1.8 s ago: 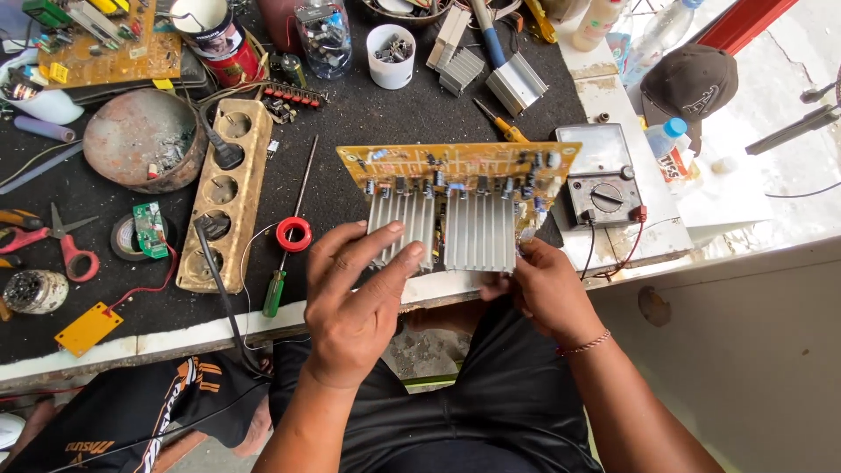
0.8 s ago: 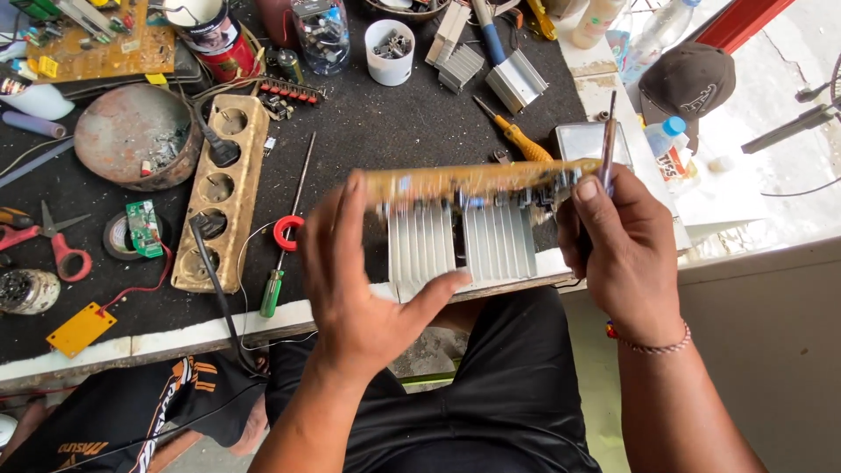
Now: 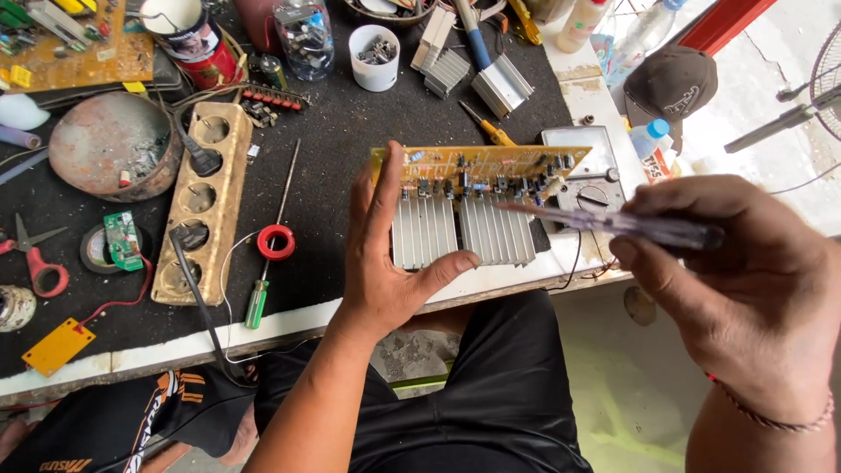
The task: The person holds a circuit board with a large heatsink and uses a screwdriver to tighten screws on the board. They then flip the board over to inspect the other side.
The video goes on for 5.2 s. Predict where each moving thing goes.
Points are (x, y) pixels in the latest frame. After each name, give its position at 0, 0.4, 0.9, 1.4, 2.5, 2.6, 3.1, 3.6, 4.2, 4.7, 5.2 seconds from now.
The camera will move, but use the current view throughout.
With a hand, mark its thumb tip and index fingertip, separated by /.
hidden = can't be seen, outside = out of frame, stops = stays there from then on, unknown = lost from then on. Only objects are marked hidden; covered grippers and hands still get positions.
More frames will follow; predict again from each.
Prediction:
yellow circuit board with aluminum heatsinks: (470, 194) (472, 175) (475, 172) (471, 175) stops
translucent purple tester screwdriver: (624, 225) (608, 189) (533, 168) (522, 156) (523, 144) (532, 148) (524, 155) (518, 152) (509, 147) (504, 144) (515, 140)
left hand: (471, 257)/(394, 155) (467, 231)/(387, 126) (467, 231)/(383, 124) (467, 232)/(380, 123) (430, 165)/(395, 136) (425, 161)/(390, 108) (412, 166)/(397, 129) (432, 142)/(413, 141) stops
right hand: (621, 248)/(647, 203) (627, 178)/(639, 173) (503, 165)/(526, 156) (487, 154)/(510, 137) (499, 135)/(519, 115) (505, 140)/(531, 116) (498, 148)/(523, 134) (482, 138)/(513, 119) (473, 131)/(500, 120) (471, 132)/(492, 117) (484, 137)/(505, 115)

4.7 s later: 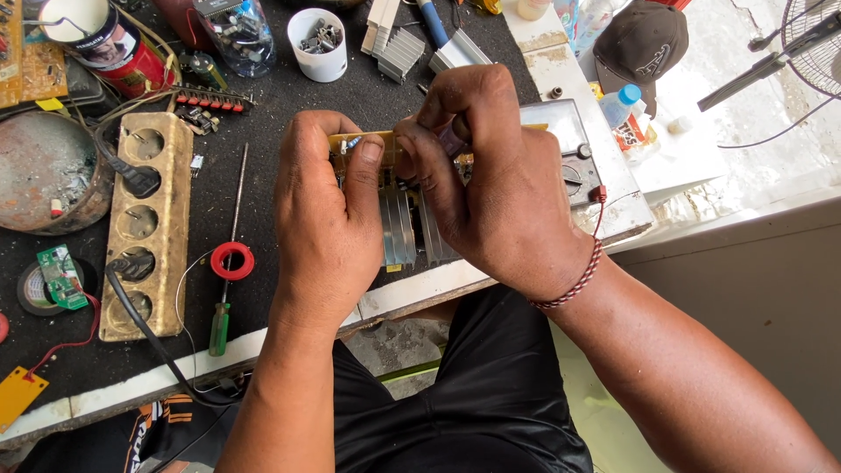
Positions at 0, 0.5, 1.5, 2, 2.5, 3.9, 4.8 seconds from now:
yellow circuit board with aluminum heatsinks: (417, 185) (418, 183) (434, 174) (437, 176) (438, 177) (431, 180) (431, 181)
translucent purple tester screwdriver: (449, 142) (458, 138) (504, 164) (511, 155) (517, 154) (473, 142) (464, 138)
left hand: (365, 142)/(354, 143) (365, 143)/(353, 141) (366, 138)/(365, 129) (365, 140)/(365, 134) (364, 139)/(365, 134) (366, 141)/(364, 139) (366, 143)/(365, 143)
right hand: (411, 131)/(432, 113) (423, 138)/(444, 112) (488, 177)/(523, 153) (495, 169)/(530, 142) (497, 162)/(534, 137) (444, 156)/(476, 123) (447, 148)/(459, 121)

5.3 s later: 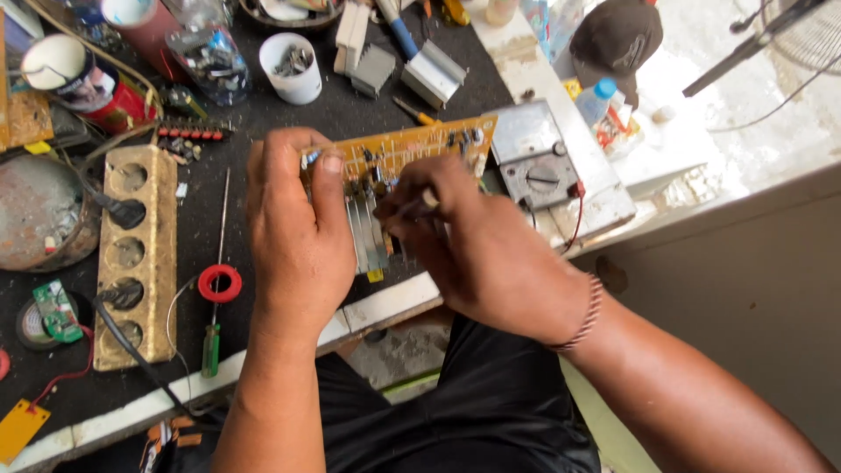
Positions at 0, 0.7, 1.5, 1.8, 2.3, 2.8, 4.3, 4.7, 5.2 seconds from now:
yellow circuit board with aluminum heatsinks: (392, 188) (400, 201) (394, 209) (389, 206) (394, 202) (396, 200) (386, 201) stops
translucent purple tester screwdriver: (410, 209) (449, 186) (398, 185) (409, 164) (434, 205) (471, 247) (421, 182) (411, 173) (388, 177)
right hand: (401, 234)/(403, 195) (429, 200)/(457, 169) (393, 203)/(387, 167) (383, 183)/(399, 139) (409, 216)/(448, 187) (447, 247)/(494, 241) (391, 194)/(430, 168) (380, 185)/(407, 144) (355, 186)/(387, 154)

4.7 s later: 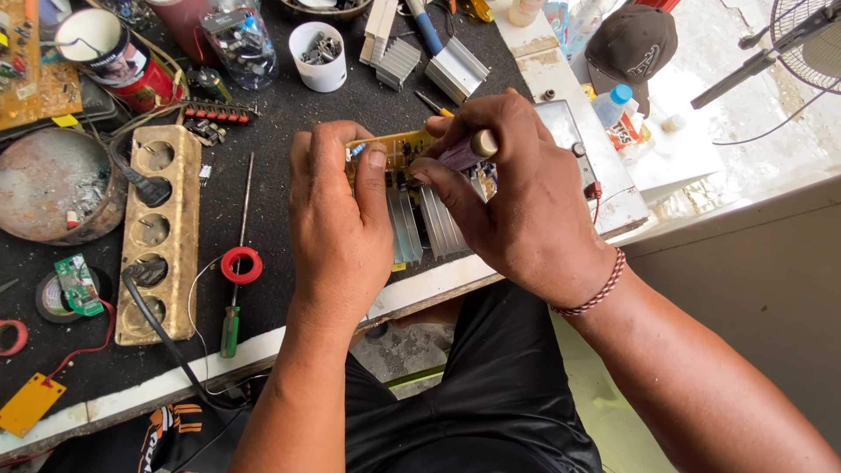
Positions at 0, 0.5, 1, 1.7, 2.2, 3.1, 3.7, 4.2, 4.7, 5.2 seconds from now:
translucent purple tester screwdriver: (456, 158) (436, 159) (477, 162) (457, 169) (447, 159) (463, 161) (454, 165) (447, 166) stops
right hand: (424, 168)/(455, 129) (402, 167)/(436, 137) (440, 176)/(485, 140) (422, 181)/(453, 137) (414, 170)/(442, 142) (430, 177)/(462, 135) (425, 178)/(453, 141) (415, 177)/(448, 145) (411, 171)/(444, 141) (413, 173)/(444, 149)

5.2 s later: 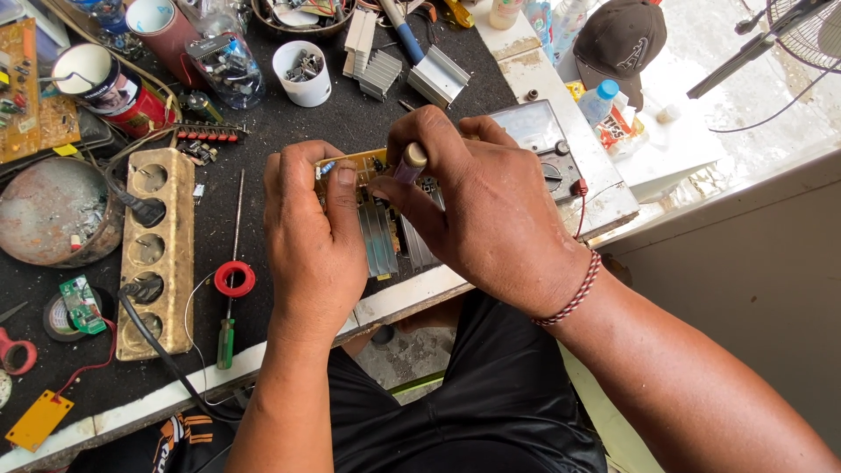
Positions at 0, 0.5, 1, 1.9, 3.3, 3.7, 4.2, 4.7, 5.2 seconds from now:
translucent purple tester screwdriver: (403, 171) (411, 183) (439, 172) (445, 172) (429, 176) (418, 174) (413, 175) (436, 174) (424, 172)
right hand: (376, 183)/(404, 159) (386, 197)/(407, 159) (412, 193)/(434, 153) (420, 191)/(445, 145) (400, 191)/(418, 137) (386, 187)/(414, 151) (383, 185)/(409, 148) (406, 192)/(420, 137) (392, 187)/(410, 134)

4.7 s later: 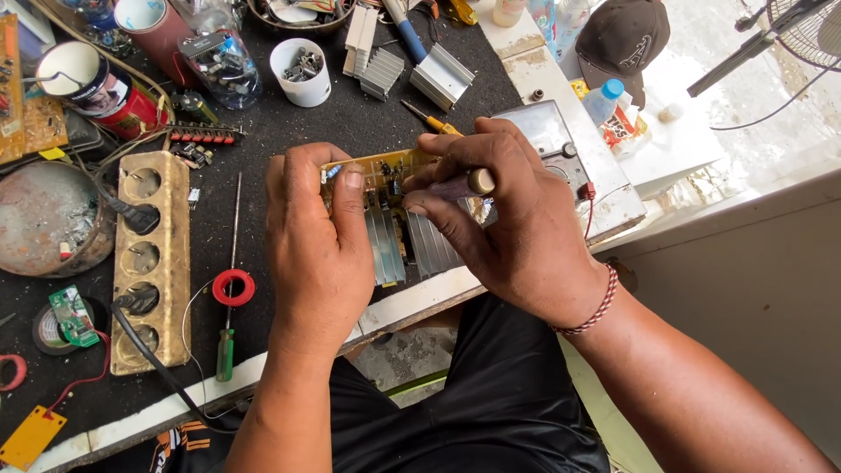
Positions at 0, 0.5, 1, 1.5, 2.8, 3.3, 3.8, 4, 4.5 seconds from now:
yellow circuit board with aluminum heatsinks: (407, 206) (407, 206) (409, 205) (410, 206) (398, 214) (392, 217) (393, 212) stops
translucent purple tester screwdriver: (449, 188) (436, 185) (438, 195) (449, 184) (413, 189) (386, 174) (384, 169) (395, 168) (404, 173)
right hand: (417, 206)/(433, 149) (402, 200)/(421, 145) (413, 220)/(434, 181) (421, 201)/(449, 161) (381, 199)/(417, 158) (344, 187)/(388, 142) (343, 177)/(380, 149) (355, 177)/(388, 150) (364, 184)/(392, 156)

